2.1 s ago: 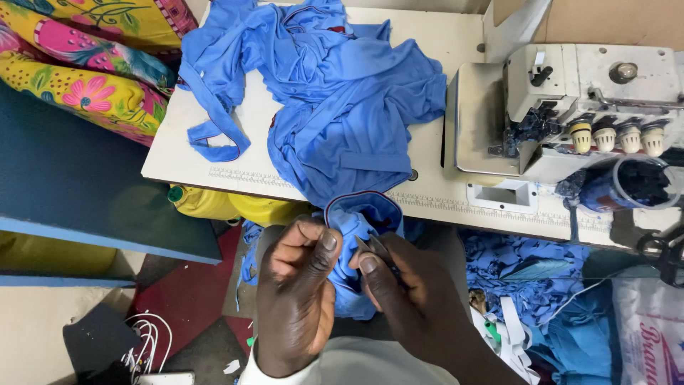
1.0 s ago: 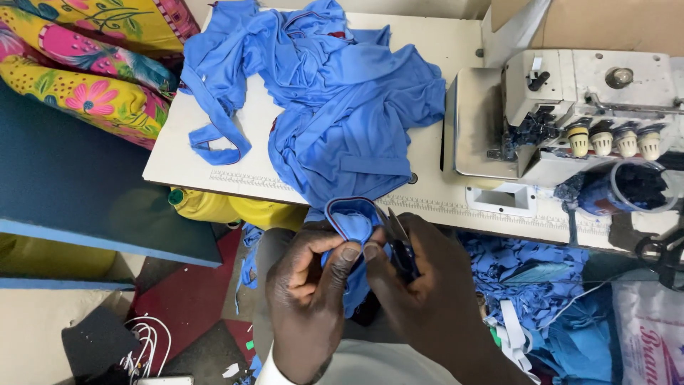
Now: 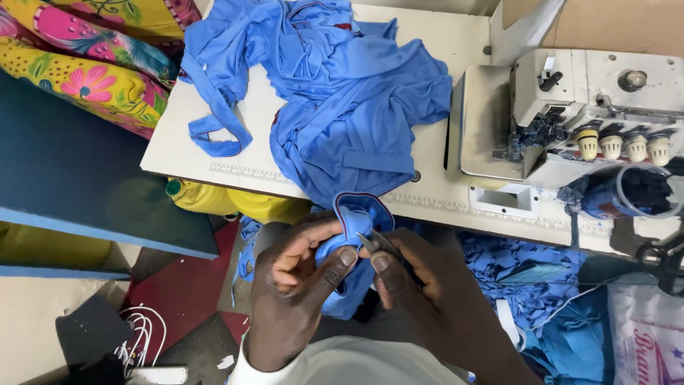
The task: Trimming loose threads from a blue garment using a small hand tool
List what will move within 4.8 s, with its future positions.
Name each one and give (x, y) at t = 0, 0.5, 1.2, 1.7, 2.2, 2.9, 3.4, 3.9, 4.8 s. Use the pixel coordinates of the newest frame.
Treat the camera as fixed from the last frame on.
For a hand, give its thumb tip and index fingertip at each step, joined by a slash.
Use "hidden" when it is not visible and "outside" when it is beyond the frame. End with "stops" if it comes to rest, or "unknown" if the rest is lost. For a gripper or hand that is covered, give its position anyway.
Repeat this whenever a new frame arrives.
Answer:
blue garment with dark-trimmed cuff: (353, 241) (356, 247) (360, 261) (365, 244) (369, 246) (352, 235) (353, 238) (351, 241) (371, 259)
thread snips with dark handle: (385, 250) (390, 241) (395, 230) (407, 225) (404, 216) (392, 228) (390, 225) (391, 229) (408, 196)
left hand: (353, 251)/(355, 223) (343, 246)/(355, 215) (353, 246)/(341, 207) (353, 242)/(365, 235) (368, 257)/(371, 247) (351, 236)/(341, 240) (343, 233)/(331, 233) (336, 221)/(334, 210) (351, 246)/(337, 274)
right hand: (380, 259)/(380, 287) (371, 249)/(365, 245) (377, 239)/(375, 237) (382, 226)/(381, 230) (383, 219)/(382, 227) (369, 231)/(368, 232) (375, 222)/(373, 228) (369, 231)/(368, 241) (376, 198)/(383, 208)

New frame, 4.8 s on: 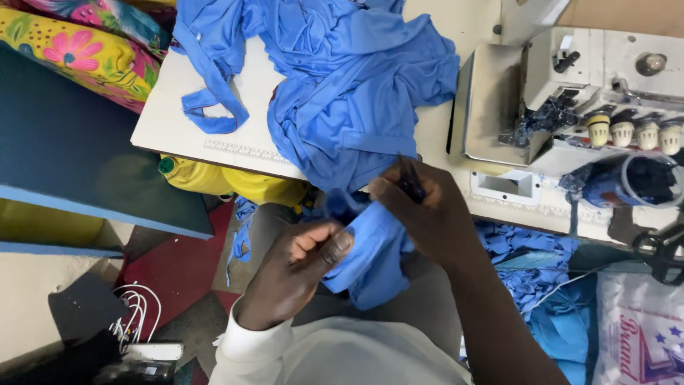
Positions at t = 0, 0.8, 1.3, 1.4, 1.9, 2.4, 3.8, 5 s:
blue garment with dark-trimmed cuff: (369, 248) (331, 222) (336, 220) (336, 221) (348, 244) (340, 218) (346, 226) (374, 248)
thread snips with dark handle: (410, 184) (353, 241) (356, 242) (356, 241) (529, 184) (358, 244) (373, 256) (443, 208)
left hand: (349, 235)/(333, 264) (316, 215)/(326, 229) (319, 216)/(327, 232) (320, 217)/(333, 229) (304, 212)/(314, 228) (317, 218)/(324, 202) (327, 229)/(338, 229) (354, 249)/(364, 244)
right hand: (377, 185)/(383, 196) (347, 252)/(325, 248) (349, 253)/(323, 244) (347, 251)/(325, 248) (513, 193)/(484, 212) (352, 256)/(330, 254) (370, 267)/(339, 264) (429, 217)/(407, 236)

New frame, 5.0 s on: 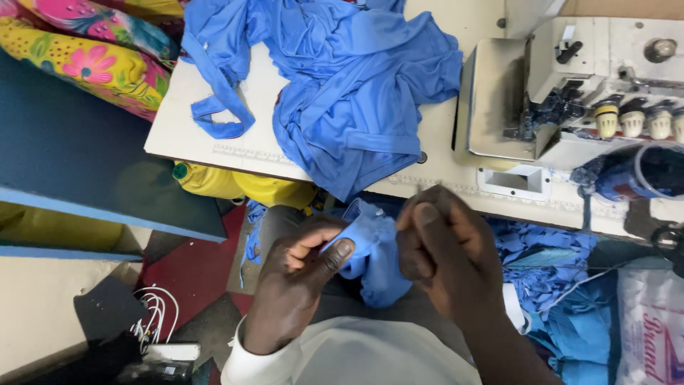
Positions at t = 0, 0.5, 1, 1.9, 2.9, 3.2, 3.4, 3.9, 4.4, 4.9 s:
blue garment with dark-trimmed cuff: (371, 244) (358, 224) (353, 223) (360, 223) (351, 221) (352, 220) (352, 219) (353, 221) (353, 222) (360, 240)
thread snips with dark handle: (436, 201) (366, 252) (367, 250) (408, 208) (379, 251) (374, 257) (371, 256) (371, 256) (373, 255) (488, 175)
left hand: (351, 245)/(362, 240) (340, 238)/(344, 209) (340, 240)/(342, 211) (364, 249)/(372, 240) (327, 235)/(343, 224) (327, 238)/(337, 226) (327, 239)/(339, 227) (326, 241)/(341, 233) (336, 244)/(345, 230) (330, 243)/(341, 236)
right hand: (422, 210)/(402, 230) (359, 262)/(341, 269) (358, 259)/(338, 266) (383, 219)/(382, 214) (375, 265)/(351, 267) (366, 269)/(339, 262) (364, 268)/(339, 262) (364, 268)/(338, 264) (366, 266)/(341, 265) (473, 172)/(450, 201)

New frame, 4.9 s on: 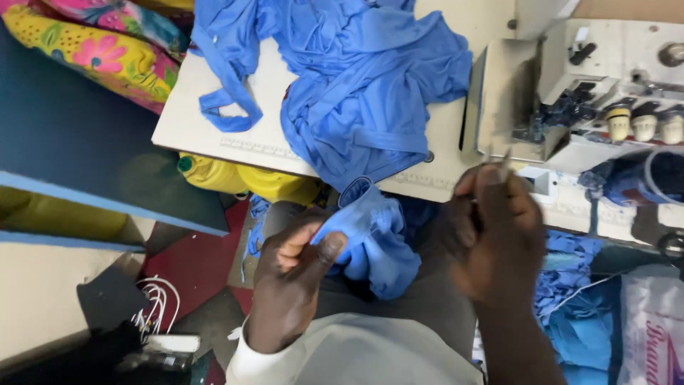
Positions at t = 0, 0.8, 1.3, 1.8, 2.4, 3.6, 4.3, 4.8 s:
blue garment with dark-trimmed cuff: (370, 233) (361, 209) (362, 210) (364, 209) (364, 209) (357, 210) (356, 213) (364, 220)
thread snips with dark handle: (501, 171) (378, 242) (382, 242) (382, 243) (382, 241) (380, 238) (377, 243) (375, 243)
left hand: (339, 235)/(351, 229) (350, 238)/(340, 207) (348, 237)/(334, 209) (350, 237)/(336, 210) (350, 238)/(337, 210) (347, 235)/(332, 194) (349, 238)/(335, 205) (352, 238)/(343, 208)
right hand: (486, 168)/(462, 196) (370, 255)/(348, 255) (376, 254)/(350, 247) (375, 256)/(350, 251) (374, 252)/(353, 256) (375, 251)/(355, 248) (371, 255)/(351, 255) (364, 252)/(359, 268)

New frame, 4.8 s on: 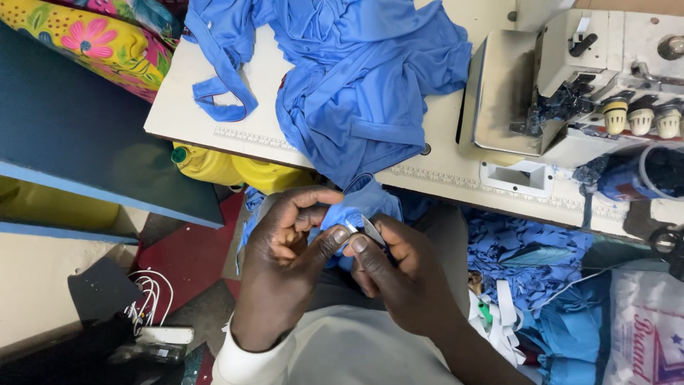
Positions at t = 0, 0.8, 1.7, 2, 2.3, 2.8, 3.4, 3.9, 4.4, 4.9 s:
blue garment with dark-trimmed cuff: (359, 209) (354, 205) (348, 205) (344, 196) (347, 201) (359, 212) (356, 209) (353, 213) (352, 227) (369, 211)
thread snips with dark handle: (370, 232) (394, 208) (406, 230) (383, 235) (383, 236) (394, 232) (388, 234) (379, 233) (387, 210) (425, 190)
left hand: (347, 227)/(338, 197) (353, 229)/(332, 194) (337, 216)/(333, 219) (341, 217)/(340, 231) (344, 221)/(355, 223) (357, 235)/(364, 242) (354, 228)/(358, 224) (349, 231)/(354, 227) (333, 228)/(337, 206) (354, 217)/(357, 226)
right hand: (358, 241)/(353, 258) (365, 209)/(366, 240) (404, 240)/(383, 231) (373, 248)/(353, 235) (373, 248)/(351, 235) (382, 241)/(367, 259) (382, 245)/(359, 242) (373, 245)/(360, 256) (386, 217)/(366, 243) (389, 195)/(403, 199)

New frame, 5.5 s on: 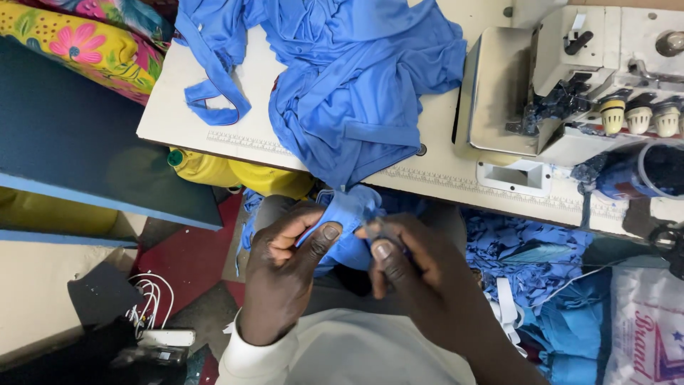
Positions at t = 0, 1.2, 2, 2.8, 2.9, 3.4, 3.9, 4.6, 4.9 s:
thread snips with dark handle: (383, 235) (384, 231) (400, 217) (403, 240) (395, 238) (388, 226) (390, 222) (375, 228) (378, 227)
left hand: (339, 226)/(346, 218) (328, 220)/(347, 214) (323, 222)/(325, 229) (347, 213)/(348, 230) (346, 212)/(342, 236) (351, 214)/(355, 226) (348, 222)/(353, 235) (314, 201)/(331, 205) (346, 226)/(351, 210)
right hand: (380, 246)/(359, 239) (352, 243)/(360, 220) (369, 222)/(372, 221) (376, 233)/(367, 236) (370, 233)/(372, 233) (365, 226)/(366, 229) (379, 218)/(379, 217) (354, 227)/(352, 226) (364, 224)/(365, 222)

